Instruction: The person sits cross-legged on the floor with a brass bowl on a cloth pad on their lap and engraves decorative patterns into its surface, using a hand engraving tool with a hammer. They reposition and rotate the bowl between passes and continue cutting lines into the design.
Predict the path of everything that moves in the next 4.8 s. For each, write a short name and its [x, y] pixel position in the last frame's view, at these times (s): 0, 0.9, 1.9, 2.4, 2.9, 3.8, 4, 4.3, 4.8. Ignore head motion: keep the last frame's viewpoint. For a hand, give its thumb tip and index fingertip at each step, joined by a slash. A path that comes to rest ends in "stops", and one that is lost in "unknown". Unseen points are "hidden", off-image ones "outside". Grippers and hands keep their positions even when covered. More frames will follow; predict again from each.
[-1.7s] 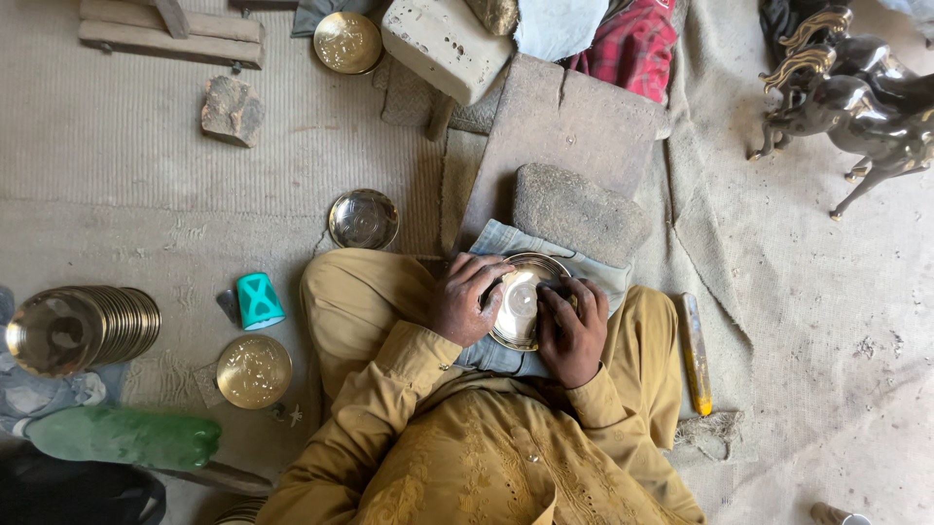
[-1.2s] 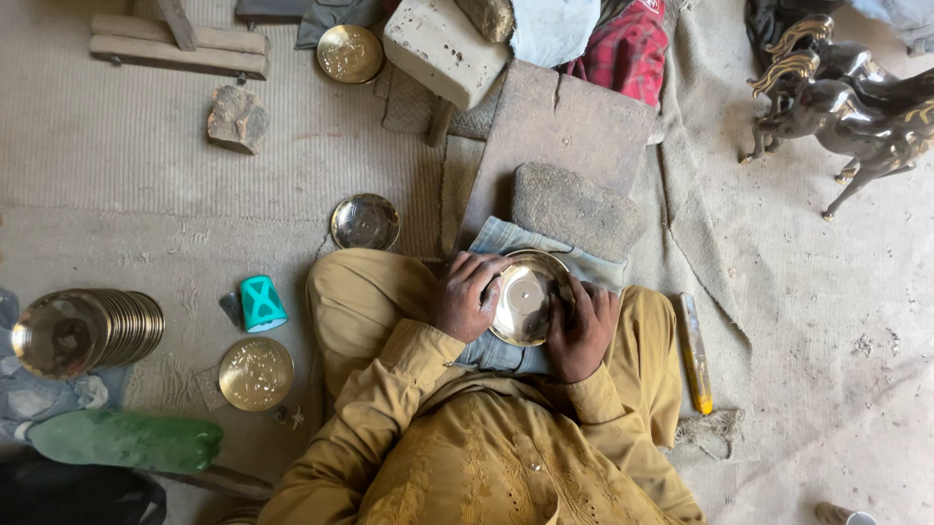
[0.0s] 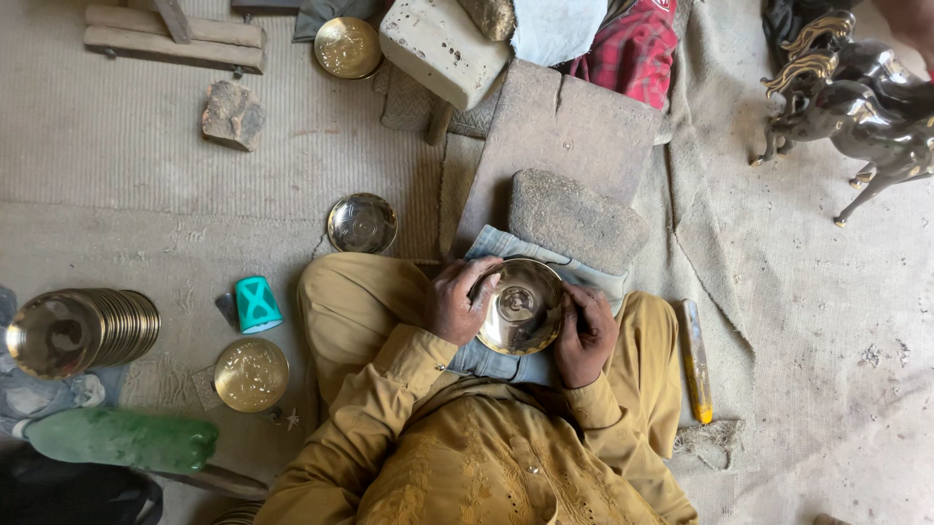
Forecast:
right hand: [569, 299]/[567, 285] [568, 294]/[567, 279] [573, 304]/[574, 290] [573, 306]/[572, 290] [573, 301]/[569, 281] [612, 196]/[624, 155] [631, 177]/[629, 141] [623, 163]/[653, 126] [644, 160]/[657, 130]

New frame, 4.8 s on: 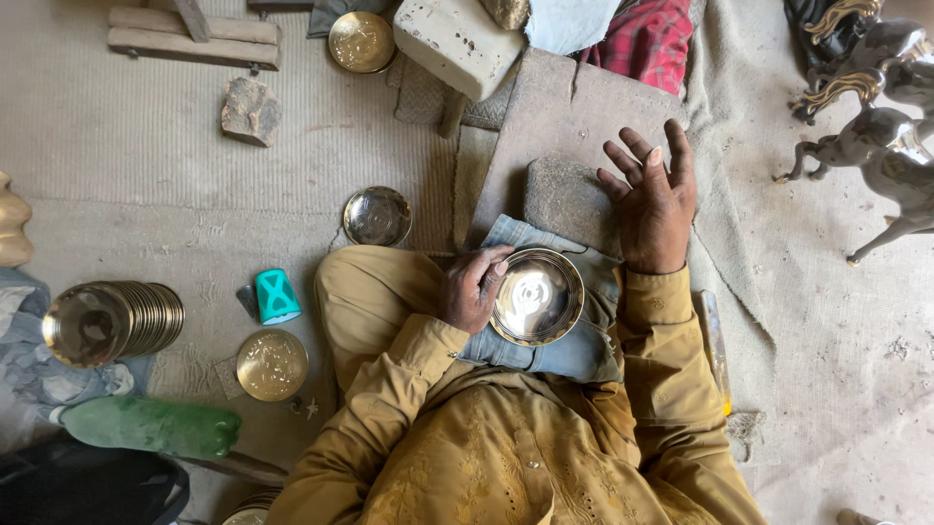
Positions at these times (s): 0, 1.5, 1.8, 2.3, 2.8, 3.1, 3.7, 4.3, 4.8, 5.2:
shallow brass bowl: [536, 296] [537, 296] [539, 299] [552, 299] [556, 303] stops
dark metal divider compass: hidden [604, 133] [598, 236] [590, 371] [585, 334] [574, 317] [581, 337] [570, 301] stops
left hand: [506, 260]/[512, 245] [505, 257]/[512, 243] [511, 272]/[516, 251] [528, 288]/[520, 256] [558, 322]/[538, 250] [563, 321]/[538, 254] [563, 318]/[539, 254] [528, 297]/[532, 254] [568, 312]/[566, 276] [568, 311]/[575, 274]
right hand: [660, 147]/[674, 117] [607, 131]/[605, 94] [621, 265]/[617, 258] [576, 389]/[578, 350] [586, 364]/[597, 319] [584, 351]/[589, 318] [580, 352]/[591, 317] [597, 320]/[582, 282] [593, 302]/[600, 291] [594, 313]/[601, 296]

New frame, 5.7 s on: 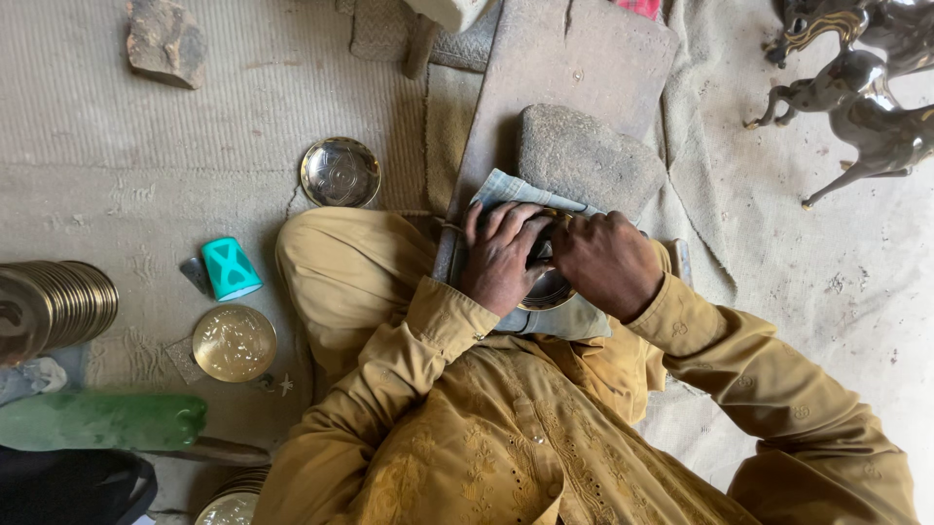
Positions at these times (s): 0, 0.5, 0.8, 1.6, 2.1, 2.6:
left hand: [556, 270]/[547, 220] [543, 261]/[547, 245] [541, 260]/[549, 244] [547, 260]/[553, 230] [544, 258]/[551, 244] [516, 243]/[536, 215]
right hand: [572, 249]/[577, 236] [573, 256]/[580, 247] [575, 254]/[584, 249] [557, 260]/[586, 244] [574, 250]/[585, 248] [546, 265]/[584, 248]

